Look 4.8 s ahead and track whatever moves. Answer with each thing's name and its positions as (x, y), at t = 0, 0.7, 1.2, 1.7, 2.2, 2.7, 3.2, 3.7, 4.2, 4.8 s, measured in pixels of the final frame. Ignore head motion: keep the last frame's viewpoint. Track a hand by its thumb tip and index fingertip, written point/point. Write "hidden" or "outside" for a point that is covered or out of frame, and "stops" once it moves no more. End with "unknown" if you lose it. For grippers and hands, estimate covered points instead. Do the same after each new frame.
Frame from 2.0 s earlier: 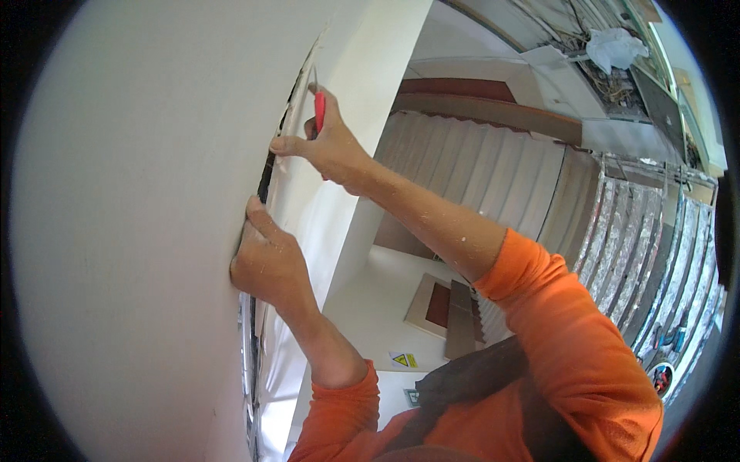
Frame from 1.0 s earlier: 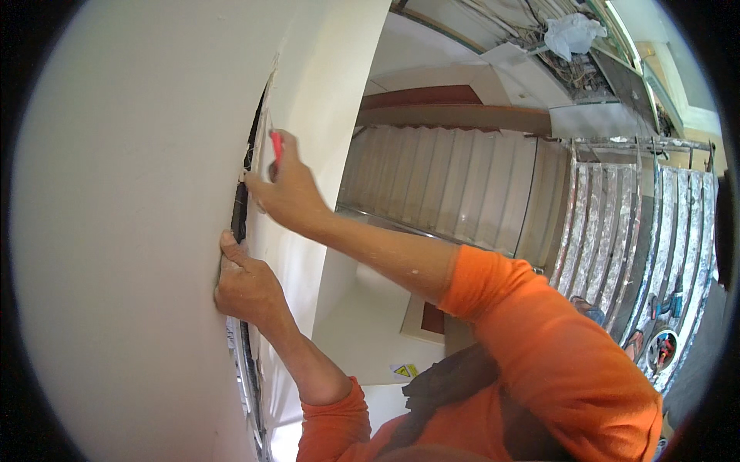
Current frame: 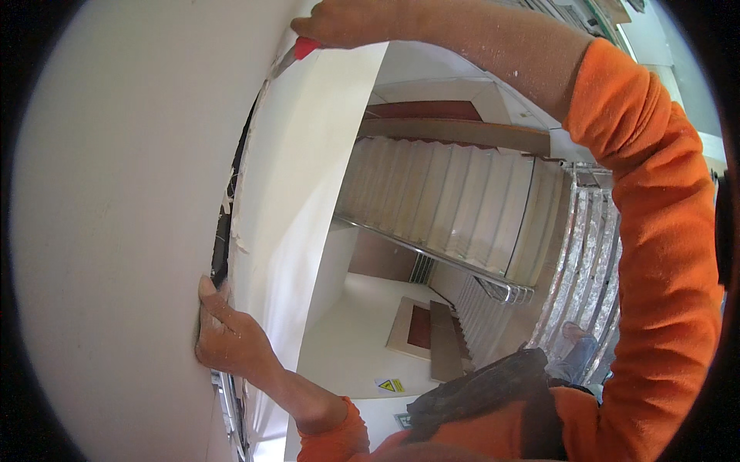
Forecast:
red utility knife: (305, 47) (356, 38) (324, 21) outside (563, 73) (289, 131) (281, 122) (286, 133) (284, 134) (321, 110)
left hand: (202, 281)/(212, 280) (197, 280)/(213, 284) (197, 286)/(212, 290) (197, 304)/(207, 302) (209, 268)/(213, 268) (217, 266)/(221, 276) (214, 265)/(224, 283) (219, 266)/(225, 280) (218, 267)/(228, 287) (215, 264)/(221, 276)
right hand: (321, 33)/(333, 22) (369, 45)/(359, 26) (329, 17)/outside outside (548, 67)/(557, 72) (243, 120)/(269, 130) (256, 127)/(267, 137) (255, 133)/(268, 144) (256, 139)/(266, 150) (305, 121)/(319, 120)

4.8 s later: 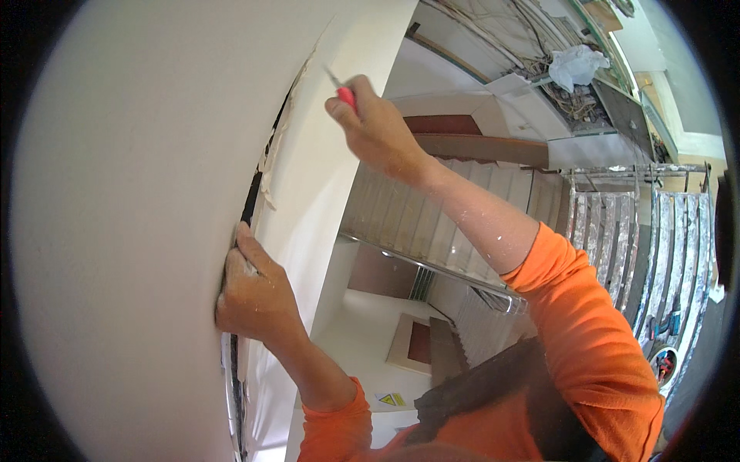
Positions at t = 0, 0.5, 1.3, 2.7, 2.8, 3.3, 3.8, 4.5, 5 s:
red utility knife: (347, 98) (339, 56) hidden hidden hidden (568, 88) (501, 83) (316, 108) (317, 107)
long white cornice panel: (295, 219) (291, 220) (292, 224) (285, 242) (287, 244) (295, 202) (303, 210) (292, 218) (259, 378)
left hand: (241, 229)/(242, 249) (246, 244)/(245, 248) (251, 252)/(236, 261) (225, 261)/(228, 272) (221, 267)/(227, 275) (270, 212)/(251, 215) (266, 220)/(249, 218) (252, 250)/(240, 249) (261, 236)/(246, 237)
right hand: (334, 106)/(344, 108) (342, 62)/(349, 47) (382, 2)/(382, 0) (356, 3)/outside outside (551, 88)/(552, 94) (310, 28)/(319, 42) (305, 73)/(314, 75) unknown

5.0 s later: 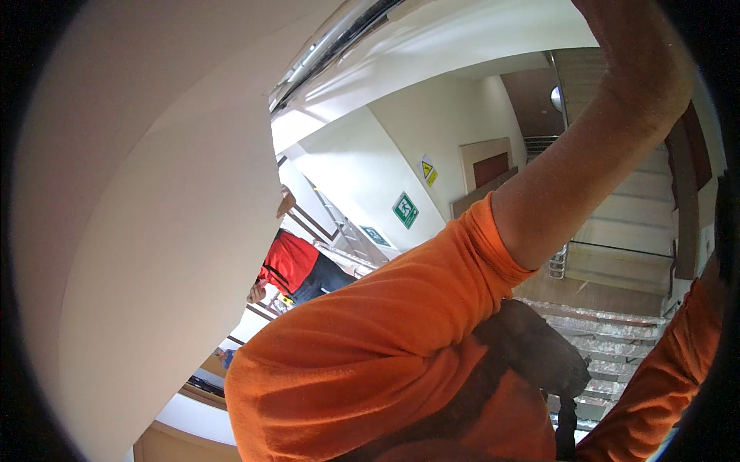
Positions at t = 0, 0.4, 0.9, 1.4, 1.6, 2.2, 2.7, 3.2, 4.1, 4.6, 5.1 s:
long white cornice panel: (405, 40) (516, 29) hidden hidden hidden hidden hidden hidden hidden hidden outside

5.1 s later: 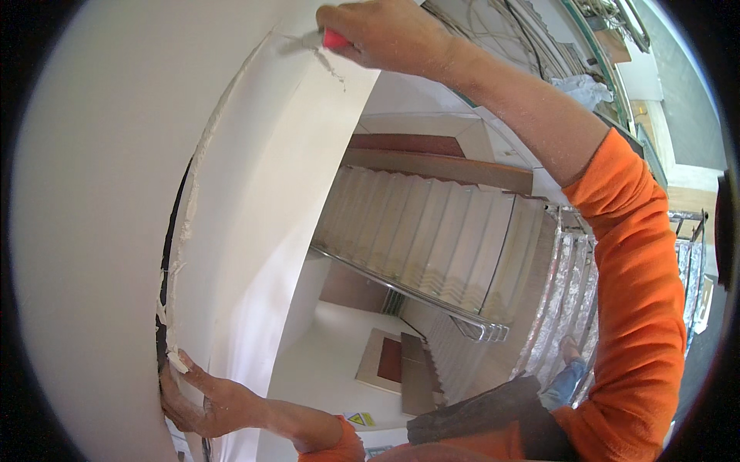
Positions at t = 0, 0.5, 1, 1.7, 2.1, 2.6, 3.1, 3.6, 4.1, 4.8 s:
red utility knife: (334, 39) (316, 27) (300, 108) (293, 335) (254, 331) (224, 312) (220, 299) (249, 318) (245, 262) (272, 229)
long white cornice panel: (220, 341) (219, 345) (219, 351) (234, 346) (224, 351) (210, 356) (211, 352) (216, 343) (221, 337) (218, 317)
left hand: (176, 351)/(165, 362) (171, 354)/(166, 363) (166, 376)/(158, 385) (202, 353)/(179, 350) (189, 367)/(172, 344) (205, 372)/(171, 340) (204, 371)/(171, 341) (188, 359)/(172, 346) (183, 354)/(176, 344) (178, 357)/(175, 348)
right hand: (322, 41)/(342, 25) (306, 33)/(324, 14) outside (252, 301)/(259, 303) (212, 310)/(221, 320) (166, 296)/(203, 310) (182, 298)/(201, 314) (238, 321)/(258, 299) (231, 260)/(246, 243) (256, 238)/(270, 217)

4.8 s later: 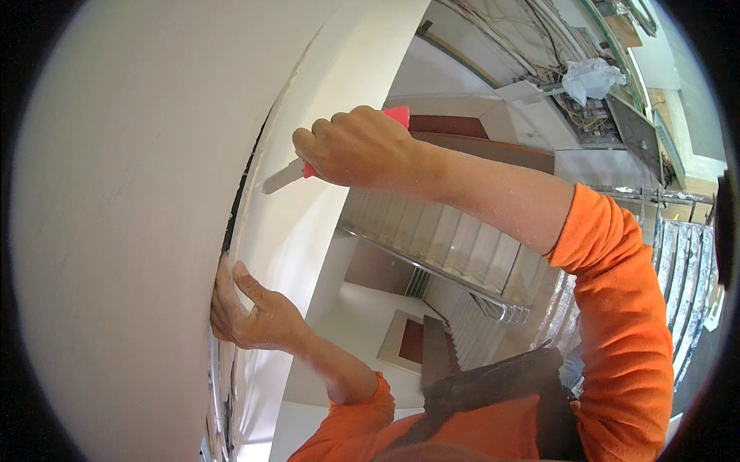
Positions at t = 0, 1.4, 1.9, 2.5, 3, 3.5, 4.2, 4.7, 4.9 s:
red utility knife: (327, 158) (320, 100) (311, 104) (319, 87) (329, 80) (337, 68) (344, 54) (342, 51) (348, 46)
long white cornice panel: (274, 231) (277, 237) (279, 240) (287, 234) (289, 228) (290, 233) (293, 235) (293, 236) (298, 233)
left hand: (233, 265)/(228, 263) (241, 257)/(232, 255) (239, 262)/(229, 255) (238, 259)/(230, 254) (244, 248)/(229, 250) (246, 256)/(237, 252) (250, 253)/(239, 249) stops
right hand: (313, 166)/(326, 148) (285, 83)/(315, 72) (287, 89)/(312, 70) (292, 89)/(320, 64) (318, 39)/(329, 52) (309, 52)/(318, 53) (309, 53)/(339, 36) (306, 56)/(341, 47) (311, 53)/(345, 42)

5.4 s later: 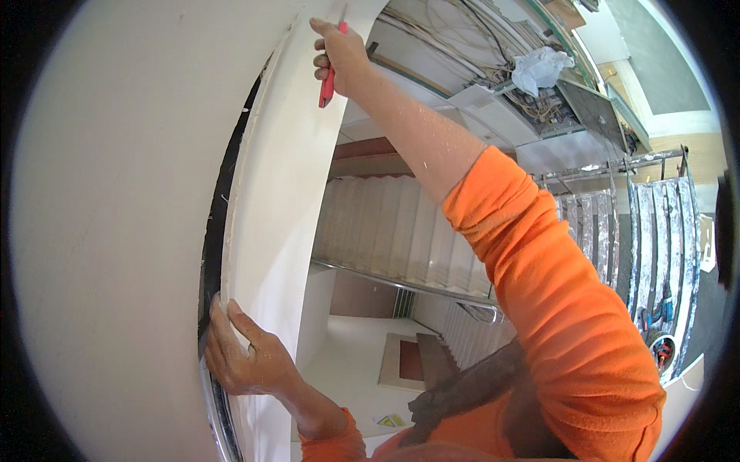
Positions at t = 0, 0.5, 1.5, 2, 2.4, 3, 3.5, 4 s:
red utility knife: (334, 58) (316, 43) (317, 33) (484, 52) (325, 31) (317, 22) (316, 22) (307, 29)
long white cornice panel: (264, 271) (263, 279) (259, 289) (260, 274) (252, 277) (251, 268) (245, 286) (246, 282)
left hand: (226, 303)/(216, 301) (226, 313)/(218, 312) (222, 316)/(213, 329) (216, 304)/(212, 319) (200, 320)/(196, 341) (203, 320)/(206, 337) (191, 340)/(193, 358) (198, 329)/(198, 352)
right hand: (315, 22)/(319, 35) (294, 19)/(297, 30) (310, 33)/(314, 26) (464, 50)/(470, 52) (317, 36)/(319, 29) (307, 27)/(310, 20) (304, 28)/(310, 20) (301, 34)/(307, 25)

